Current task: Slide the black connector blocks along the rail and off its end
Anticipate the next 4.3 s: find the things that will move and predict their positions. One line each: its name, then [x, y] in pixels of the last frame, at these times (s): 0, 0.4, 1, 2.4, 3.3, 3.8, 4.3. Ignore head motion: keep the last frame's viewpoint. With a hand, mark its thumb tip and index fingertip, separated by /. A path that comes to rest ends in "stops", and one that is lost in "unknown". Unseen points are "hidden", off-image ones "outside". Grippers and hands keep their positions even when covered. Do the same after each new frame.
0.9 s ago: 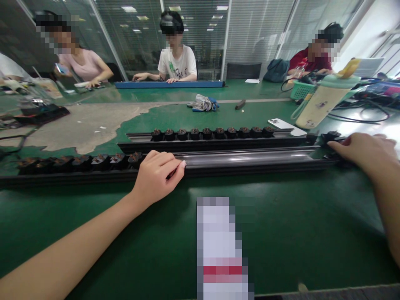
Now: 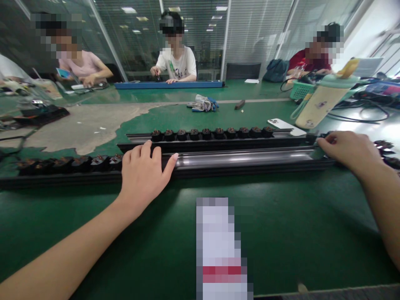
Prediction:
black connector block: hidden hidden hidden hidden [167, 159] [169, 159] [175, 160]
left hand: [174, 157]/[161, 151] [176, 157]/[164, 152] [180, 160]/[170, 150] [176, 158]/[175, 148] [170, 156]/[167, 151] [175, 159]/[171, 152] [179, 160]/[175, 150]
right hand: [317, 141]/[323, 146] [317, 138]/[322, 145] [310, 141]/[316, 146] stops

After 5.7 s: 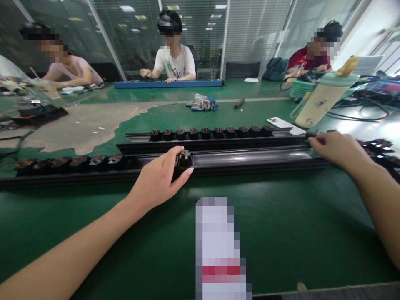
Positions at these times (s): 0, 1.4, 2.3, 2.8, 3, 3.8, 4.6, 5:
black connector block: [184, 159] [193, 158] [195, 158] [199, 157] [200, 157] [203, 157] [206, 157] [207, 157]
left hand: [190, 169]/[183, 149] [192, 173]/[192, 155] [189, 175]/[190, 152] [193, 178]/[195, 153] [194, 179]/[196, 154] [195, 181]/[200, 158] [195, 180]/[202, 157] [197, 185]/[203, 157]
right hand: [309, 140]/[315, 148] [309, 139]/[313, 146] [309, 140]/[313, 147] [309, 139]/[314, 147] [309, 139]/[314, 148] [309, 136]/[315, 143] [245, 161]/[237, 141] [230, 182]/[216, 156]

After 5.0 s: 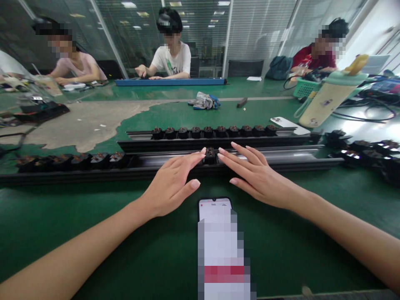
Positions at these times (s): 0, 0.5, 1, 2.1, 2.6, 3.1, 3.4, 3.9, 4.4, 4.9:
black connector block: [211, 156] [210, 156] [211, 156] [213, 157] [221, 157] [226, 157] [229, 157] [233, 157] [236, 157] [243, 157]
left hand: [200, 184]/[206, 157] [202, 184]/[208, 154] [204, 186]/[209, 155] [211, 194]/[211, 156] [209, 193]/[212, 156] [208, 191]/[213, 162] stops
right hand: [233, 182]/[219, 156] [227, 185]/[213, 159] [224, 185]/[212, 160] [225, 179]/[209, 160] [230, 177]/[214, 160] [235, 172]/[222, 159] [237, 170]/[224, 160] [240, 168]/[227, 160] [242, 166]/[233, 160] [247, 164]/[235, 160]

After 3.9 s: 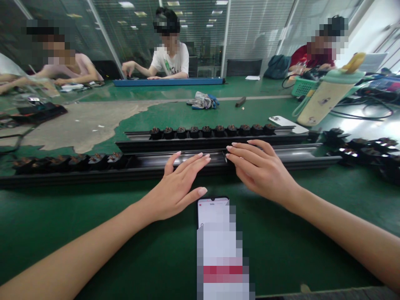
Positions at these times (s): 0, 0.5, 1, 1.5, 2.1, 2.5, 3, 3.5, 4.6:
black connector block: [231, 157] [234, 156] [241, 156] [246, 156] [250, 155] [254, 155] [256, 155] [263, 154] [267, 151]
right hand: [238, 167]/[225, 160] [240, 165]/[231, 160] [245, 163]/[233, 160] [247, 159]/[241, 160] [249, 157]/[246, 160] [255, 154]/[246, 151] [259, 155]/[247, 149] [271, 144]/[262, 142] [259, 152]/[258, 147]

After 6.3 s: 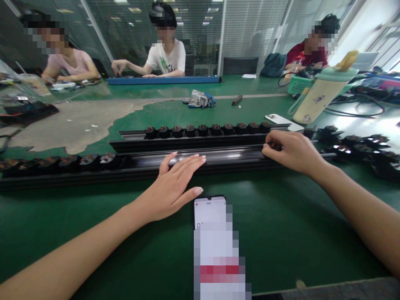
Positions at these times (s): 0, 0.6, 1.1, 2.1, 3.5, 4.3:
black connector block: [274, 148] [275, 150] [280, 146] [290, 144] [292, 144] [298, 143]
right hand: [264, 148]/[269, 148] [266, 148]/[270, 147] [269, 149]/[270, 144] [279, 149]/[283, 145] [273, 151]/[291, 145] [279, 151]/[295, 142]

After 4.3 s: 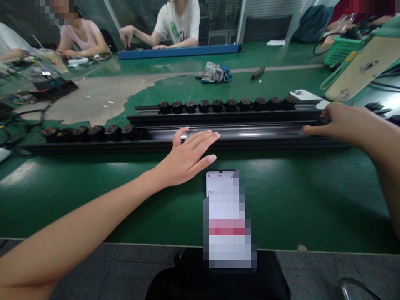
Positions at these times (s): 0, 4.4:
black connector block: [324, 121] [356, 121]
right hand: [298, 130]/[321, 120] [331, 123]/[344, 123]

